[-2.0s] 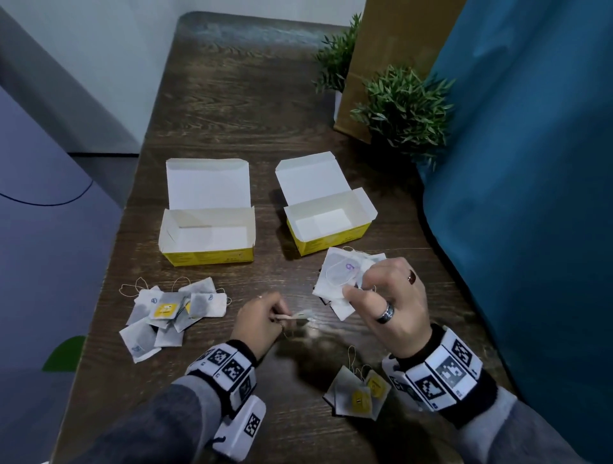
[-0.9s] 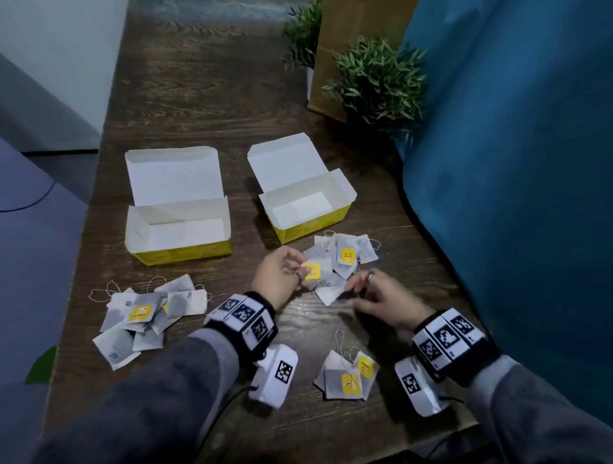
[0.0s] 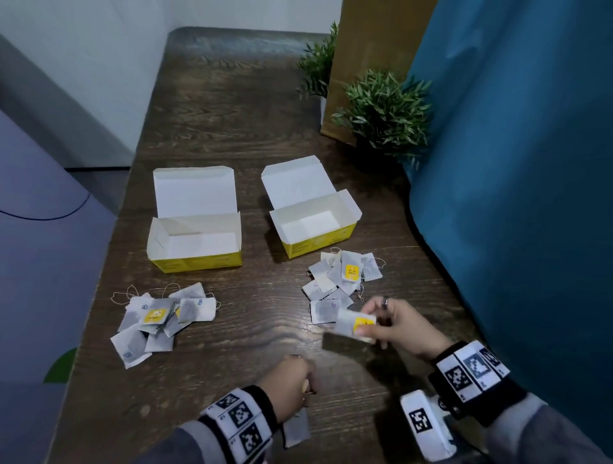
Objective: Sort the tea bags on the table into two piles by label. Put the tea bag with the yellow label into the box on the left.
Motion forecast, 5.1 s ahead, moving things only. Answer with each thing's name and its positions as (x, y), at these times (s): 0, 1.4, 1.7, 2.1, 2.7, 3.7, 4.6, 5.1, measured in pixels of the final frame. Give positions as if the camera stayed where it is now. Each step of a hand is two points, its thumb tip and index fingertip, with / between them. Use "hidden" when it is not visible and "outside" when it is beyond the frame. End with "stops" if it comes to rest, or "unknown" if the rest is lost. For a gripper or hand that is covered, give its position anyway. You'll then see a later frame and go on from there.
yellow Lipton box labeled Black Tea: (195, 236) (195, 236) (195, 236) (195, 236) (195, 236) (195, 236) (204, 239) (208, 247)
tea bag with yellow tag: (355, 325) (212, 367) (220, 330) (199, 301) (188, 298) (194, 300) stops
tea bag with yellow tag: (296, 426) (172, 371) (174, 360) (150, 330) (141, 325) (171, 321) stops
left hand: (305, 390)/(319, 386) (194, 355)/(187, 344) (176, 337)/(180, 324) (155, 330)/(144, 300) (149, 346)/(145, 334) (167, 325)/(163, 306) (164, 207)/(166, 195) (158, 250)/(168, 246)
right hand: (355, 335)/(363, 322) (202, 331)/(207, 328) (220, 334)/(225, 331) (205, 306)/(199, 304) (185, 286)/(181, 301) (205, 319)/(205, 320) (235, 244)/(245, 242) (248, 258)/(251, 236)

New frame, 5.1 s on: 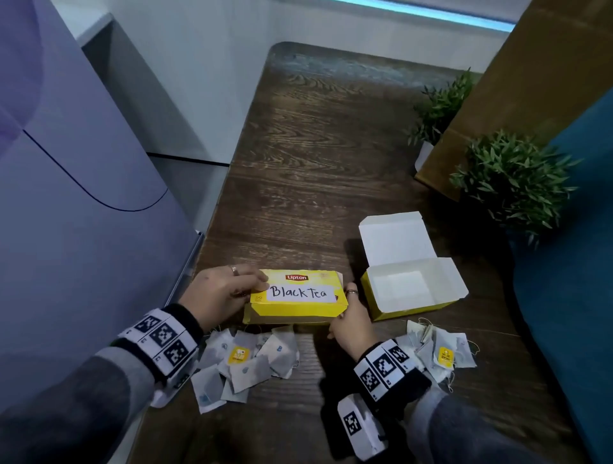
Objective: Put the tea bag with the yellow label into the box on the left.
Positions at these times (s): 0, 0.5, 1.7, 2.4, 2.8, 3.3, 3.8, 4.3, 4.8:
yellow Lipton box labeled Black Tea: (297, 296) (292, 287) (294, 282) (294, 282) (294, 282) (297, 277) (296, 282) stops
tea bag with yellow tag: hidden hidden (254, 357) (277, 280) (278, 290) (254, 283) (257, 301) (263, 305) (255, 299)
left hand: (256, 298)/(265, 293) (262, 234)/(259, 241) (241, 354)/(250, 362) (267, 277)/(262, 279) (264, 289)/(270, 287) (260, 287)/(264, 267) (246, 274)/(252, 266) (253, 301)/(253, 273) (253, 295)/(253, 272)
right hand: (333, 313)/(337, 288) (333, 296)/(337, 282) (282, 355)/(288, 350) (287, 277)/(290, 279) (286, 280)/(293, 280) (261, 288)/(272, 291) (275, 300)/(253, 291) (285, 295)/(267, 285) (322, 344)/(326, 339)

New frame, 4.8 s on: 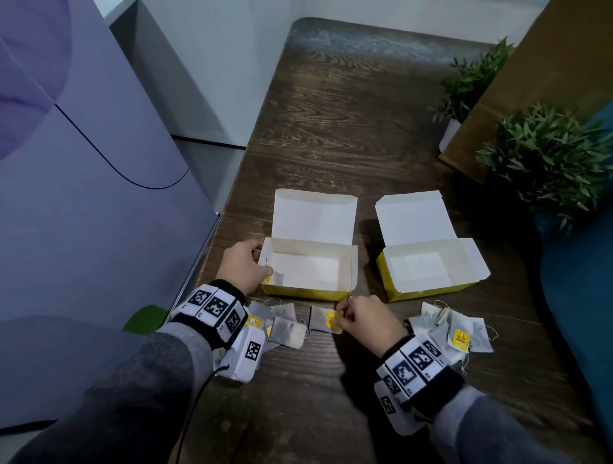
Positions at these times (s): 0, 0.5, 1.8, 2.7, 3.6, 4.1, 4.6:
yellow Lipton box labeled Black Tea: (309, 262) (307, 261) (311, 265) (292, 247) (294, 255) stops
tea bag with yellow tag: hidden hidden hidden hidden (257, 306) (276, 262) (268, 260)
tea bag with yellow tag: (326, 320) (316, 302) hidden hidden hidden (282, 316) (282, 316)
tea bag with yellow tag: (287, 333) (287, 333) (285, 332) (272, 323) (265, 341) stops
left hand: (268, 268)/(268, 247) (265, 265)/(266, 251) (265, 273)/(264, 261) (250, 258)/(244, 250) (254, 261)/(247, 253) (257, 263)/(253, 250) (270, 271)/(267, 230)
right hand: (333, 320)/(338, 315) (316, 297)/(334, 305) (301, 335)/(295, 330) (279, 300)/(281, 303) (263, 328)/(268, 325) (283, 257)/(288, 259) (280, 248)/(277, 257)

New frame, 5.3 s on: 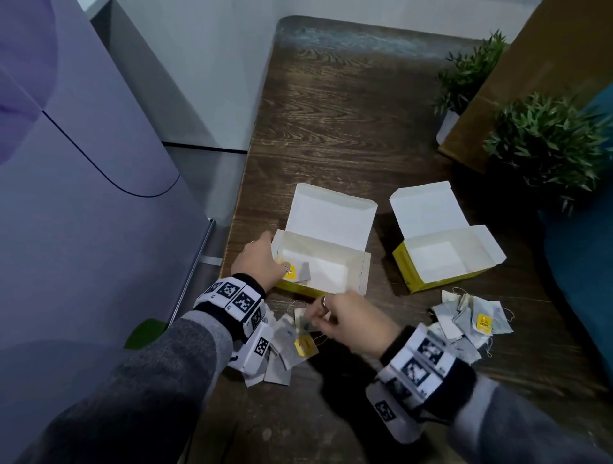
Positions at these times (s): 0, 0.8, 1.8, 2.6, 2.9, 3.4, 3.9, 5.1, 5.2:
tea bag with yellow tag: (306, 319) (305, 317) (300, 316) (314, 322) (317, 328) (318, 332) (302, 359) (314, 344) (326, 336)
tea bag with yellow tag: (295, 343) (295, 343) (295, 343) (295, 343) (295, 343) (295, 343) (295, 343) (303, 340) (319, 342)
right hand: (315, 318)/(309, 321) (304, 318)/(301, 307) (309, 318)/(301, 312) (317, 325)/(318, 319) (323, 324)/(318, 325) (313, 350)/(318, 325) (302, 362)/(314, 363) (316, 348)/(322, 341) (325, 343)/(324, 319)

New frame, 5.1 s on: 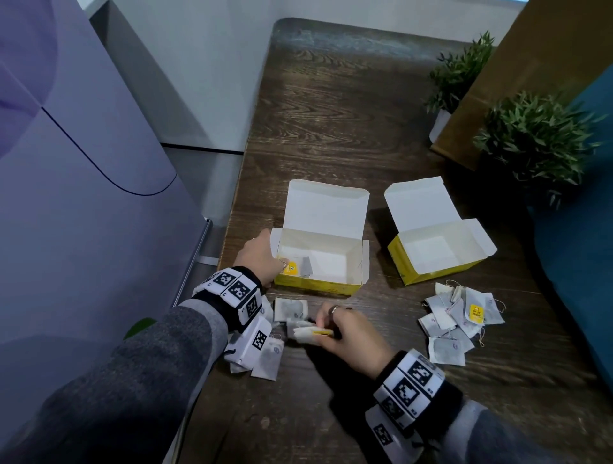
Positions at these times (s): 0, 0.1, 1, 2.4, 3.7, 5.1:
tea bag with yellow tag: (311, 334) (322, 326) (303, 265) hidden hidden hidden
tea bag with yellow tag: (301, 328) (316, 330) hidden hidden hidden hidden
tea bag with yellow tag: (290, 310) (290, 310) (290, 310) (308, 324) (308, 315) (303, 294)
tea bag with yellow tag: hidden hidden (261, 309) (246, 289) (295, 337) (301, 301)
left hand: (287, 260)/(278, 242) (287, 260)/(278, 242) (285, 243)/(277, 245) (260, 290)/(253, 275) (321, 286)/(336, 264) (276, 245)/(294, 246)
right hand: (313, 337)/(319, 330) (322, 332)/(321, 309) (308, 261)/(303, 257) (320, 351)/(313, 320) (301, 290)/(297, 288) (305, 285)/(299, 279)

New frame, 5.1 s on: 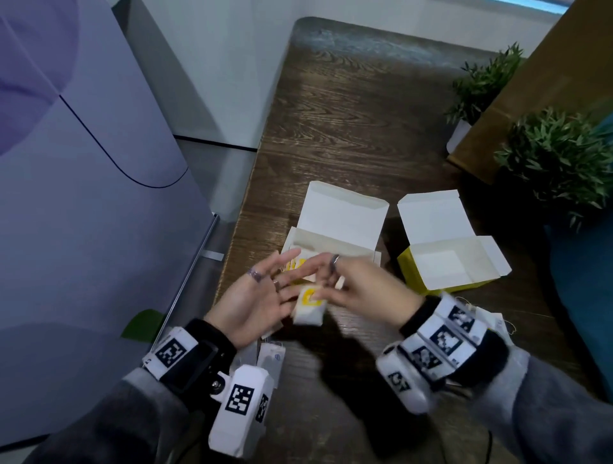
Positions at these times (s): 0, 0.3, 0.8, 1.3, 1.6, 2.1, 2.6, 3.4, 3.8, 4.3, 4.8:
yellow Lipton box labeled Black Tea: (333, 247) (333, 247) (333, 247) (333, 247) (333, 247) (333, 247) (333, 247) (340, 259) (337, 259) (332, 257) (333, 255)
tea bag with yellow tag: (309, 305) (353, 272) (325, 275) (331, 275) (331, 275) (331, 275) (331, 275) hidden hidden hidden hidden
tea bag with yellow tag: (307, 312) (351, 275) (322, 277) (323, 272) (323, 272) (323, 272) (323, 272) hidden hidden hidden hidden
tea bag with yellow tag: (243, 355) (243, 355) (244, 356) (225, 325) (214, 311) (214, 286) (255, 280) (317, 257) (355, 246) (348, 283) (326, 273)
white tea bag with string: (266, 319) (266, 319) (266, 319) (265, 319) (258, 321) (269, 332) (358, 253) (340, 284) (340, 284) hidden hidden
left hand: (285, 253)/(303, 253) (247, 321)/(247, 303) (246, 355)/(245, 322) (229, 318)/(228, 310) (211, 304)/(219, 289) (217, 250)/(250, 257) (264, 293)/(290, 268) (318, 276)/(309, 234) (327, 266)/(336, 251) (330, 274)/(333, 266) (303, 255)/(306, 232)
right hand: (312, 295)/(307, 289) (350, 257)/(339, 262) (324, 266)/(316, 273) (270, 303)/(266, 302) (265, 319)/(264, 297) (266, 334)/(264, 312) (355, 250)/(363, 245) (336, 250)/(327, 242) (357, 241)/(359, 241) (364, 268)/(364, 269) (332, 270)/(331, 275)

